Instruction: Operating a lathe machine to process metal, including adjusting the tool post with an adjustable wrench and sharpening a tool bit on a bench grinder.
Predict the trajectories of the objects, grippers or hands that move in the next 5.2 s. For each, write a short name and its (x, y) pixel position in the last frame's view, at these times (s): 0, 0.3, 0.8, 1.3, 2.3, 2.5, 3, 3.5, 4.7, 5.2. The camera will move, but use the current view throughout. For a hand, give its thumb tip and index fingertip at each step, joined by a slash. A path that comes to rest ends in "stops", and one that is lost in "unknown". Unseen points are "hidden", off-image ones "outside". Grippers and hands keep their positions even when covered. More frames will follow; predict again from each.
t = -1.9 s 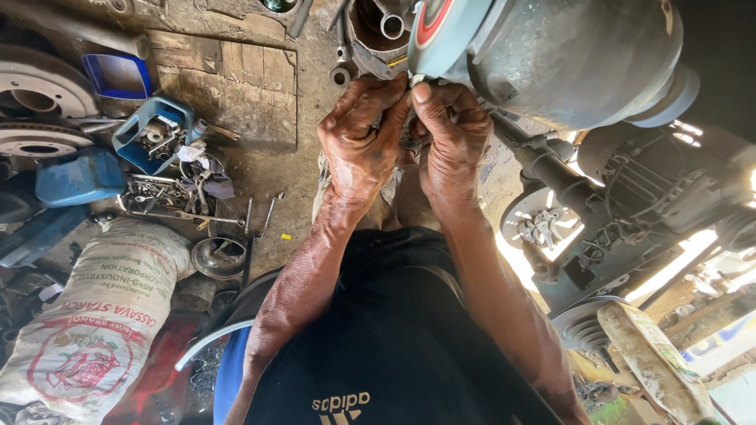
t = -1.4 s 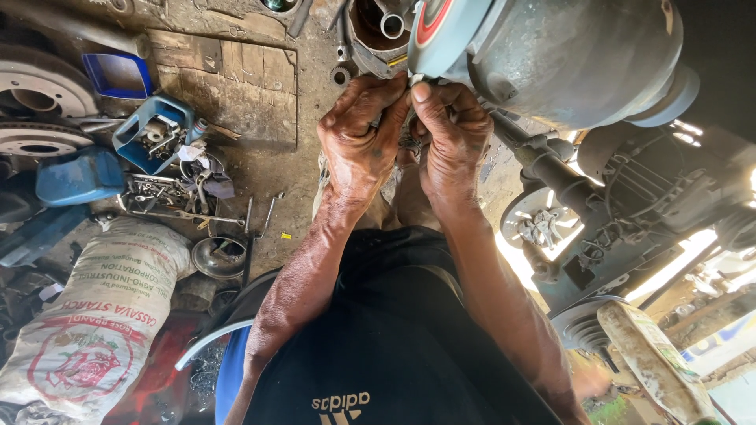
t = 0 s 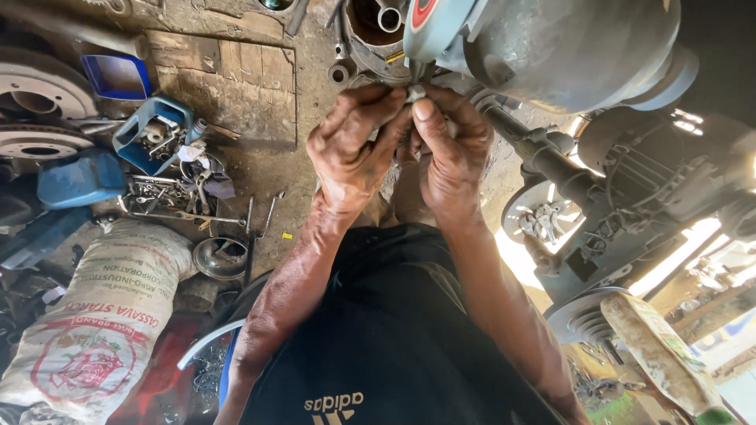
small metal lathe tool bit: (415, 93) (416, 116) (415, 85) (415, 65) (414, 63) (413, 64) (412, 64) (413, 64) (415, 104) (413, 93)
left hand: (411, 111)/(402, 104) (409, 120)/(416, 123) (409, 101)/(405, 88) (409, 84)/(404, 69) (410, 76)/(402, 69) (410, 78)/(402, 71) (410, 78)/(402, 70) (409, 77)/(401, 67) (410, 118)/(403, 119) (411, 111)/(399, 105)
right hand: (419, 109)/(416, 95) (425, 122)/(412, 101) (422, 99)/(421, 100) (418, 79)/(417, 95) (419, 73)/(415, 91) (417, 75)/(414, 91) (418, 76)/(414, 92) (417, 74)/(413, 93) (424, 114)/(417, 93) (418, 105)/(416, 101)

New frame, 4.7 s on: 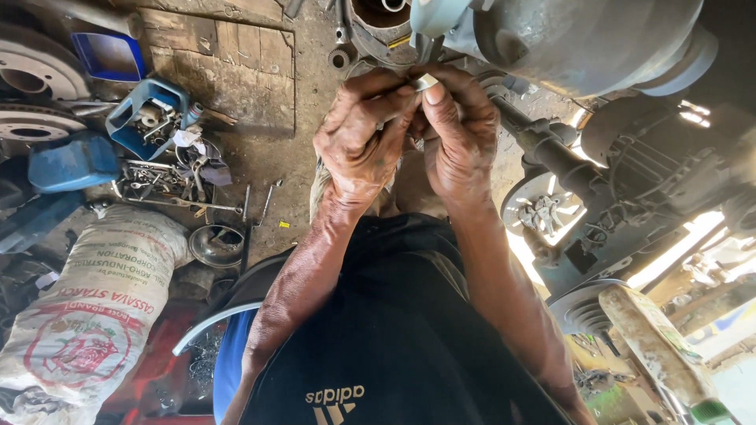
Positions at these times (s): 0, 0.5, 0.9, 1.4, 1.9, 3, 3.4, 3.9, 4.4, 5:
small metal lathe tool bit: (424, 83) (421, 71) (420, 46) (421, 41) (420, 42) (398, 40) (409, 37) stops
left hand: (418, 98)/(411, 98) (418, 91)/(407, 84) (417, 66)/(404, 55) (415, 60)/(406, 48) (414, 59)/(407, 49) (393, 53)/(389, 42) (401, 48)/(401, 30) stops
right hand: (433, 94)/(426, 72) (427, 84)/(424, 81) (426, 65)/(426, 76) (426, 56)/(420, 69) (425, 54)/(419, 69) (414, 73)/(422, 72) (434, 65)/(441, 66) stops

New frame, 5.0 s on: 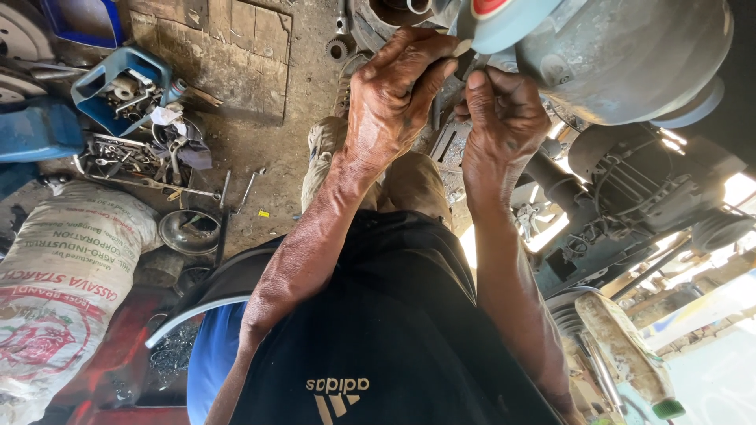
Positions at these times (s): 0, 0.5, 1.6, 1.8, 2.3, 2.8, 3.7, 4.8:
small metal lathe tool bit: (462, 47) (453, 61) hidden hidden hidden hidden (455, 49) (461, 39)
left hand: (452, 60)/(455, 42) (440, 86)/(442, 63) (395, 64)/(388, 62) (384, 34)/(389, 21) outside (407, 13)/(408, 9) (454, 68)/(448, 47) (457, 49)/(459, 33)
right hand: (477, 75)/(479, 76) (484, 95)/(491, 91) (453, 121)/(449, 112) (441, 135)/(442, 131) (449, 144)/(449, 138) (453, 138)/(452, 136) (460, 75)/(463, 64) (456, 69)/(461, 57)

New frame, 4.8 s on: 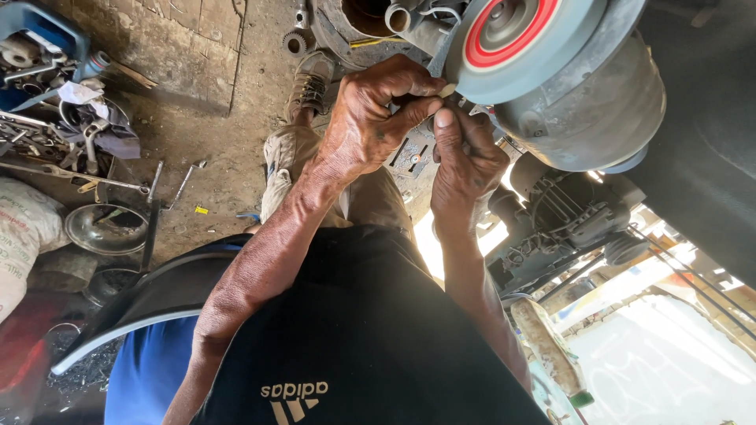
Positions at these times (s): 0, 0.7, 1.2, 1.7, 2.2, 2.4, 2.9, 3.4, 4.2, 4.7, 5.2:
small metal lathe tool bit: (446, 90) (447, 89) (447, 92) (437, 116) (447, 92) (451, 91) (452, 89) (449, 93) (436, 91) (449, 92) (450, 92)
left hand: (442, 98)/(445, 84) (441, 98)/(446, 85) (444, 107)/(444, 90) (428, 121)/(431, 107) (440, 101)/(439, 92) (444, 100)/(443, 91) (443, 99)/(446, 90) (439, 107)/(440, 90) (426, 109)/(423, 88) (441, 103)/(445, 90) (440, 102)/(443, 91)
right hand: (438, 115)/(443, 104) (437, 115)/(443, 103) (443, 121)/(446, 107) (437, 142)/(451, 127) (438, 121)/(450, 106) (439, 118)/(450, 103) (440, 119)/(450, 104) (437, 125)/(448, 108) (427, 135)/(446, 112) (438, 130)/(449, 110) (438, 130)/(446, 111)

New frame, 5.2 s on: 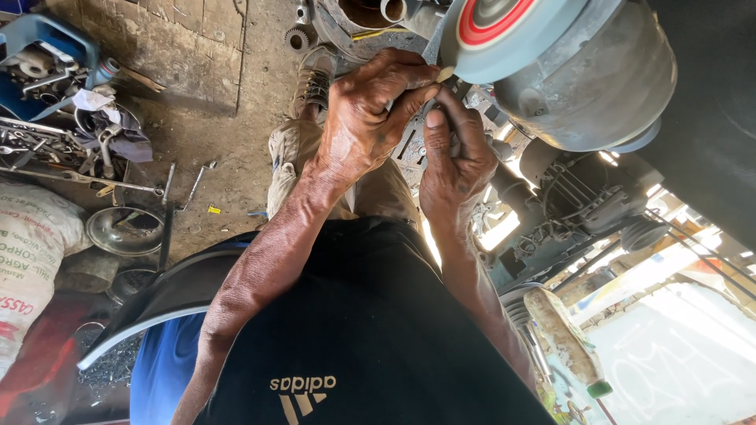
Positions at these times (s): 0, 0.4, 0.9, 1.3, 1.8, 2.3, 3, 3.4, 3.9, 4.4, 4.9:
small metal lathe tool bit: (444, 74) (441, 75) (432, 82) (432, 105) (423, 114) (422, 114) (457, 140) (520, 240) (545, 322) (550, 424) outside
left hand: (435, 86)/(437, 74) (432, 89)/(432, 74) (417, 94)/(426, 75) (417, 113)/(425, 91) (407, 132)/(397, 120) (418, 144)/(386, 142) (448, 156)/(439, 146) (513, 244)/(513, 233) (545, 324)/(539, 320) outside/(554, 423) outside
right hand: (435, 116)/(443, 96) (432, 120)/(445, 94) (421, 132)/(435, 103) (445, 138)/(450, 123) (483, 107)/(492, 94) (467, 102)/(494, 83) (464, 123)/(457, 113) (560, 237)/(562, 235) (564, 331)/(576, 335) outside outside

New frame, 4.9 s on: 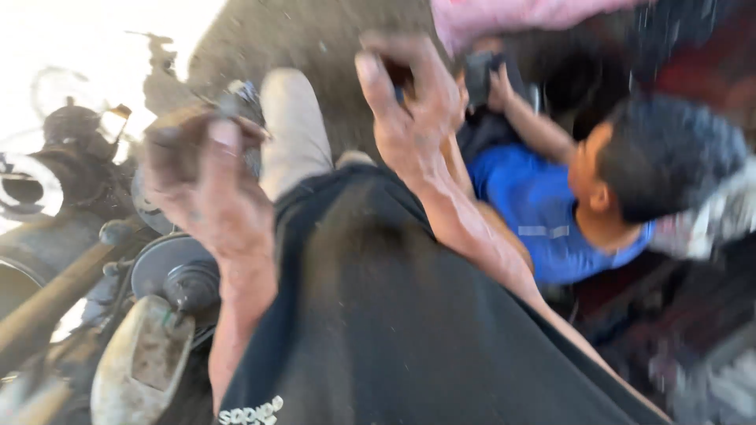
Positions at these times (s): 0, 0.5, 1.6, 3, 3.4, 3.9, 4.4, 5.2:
small metal lathe tool bit: (228, 109) hidden hidden hidden hidden hidden outside outside
left hand: (226, 123)/(210, 125) outside unknown
right hand: (370, 58)/(366, 49) outside unknown

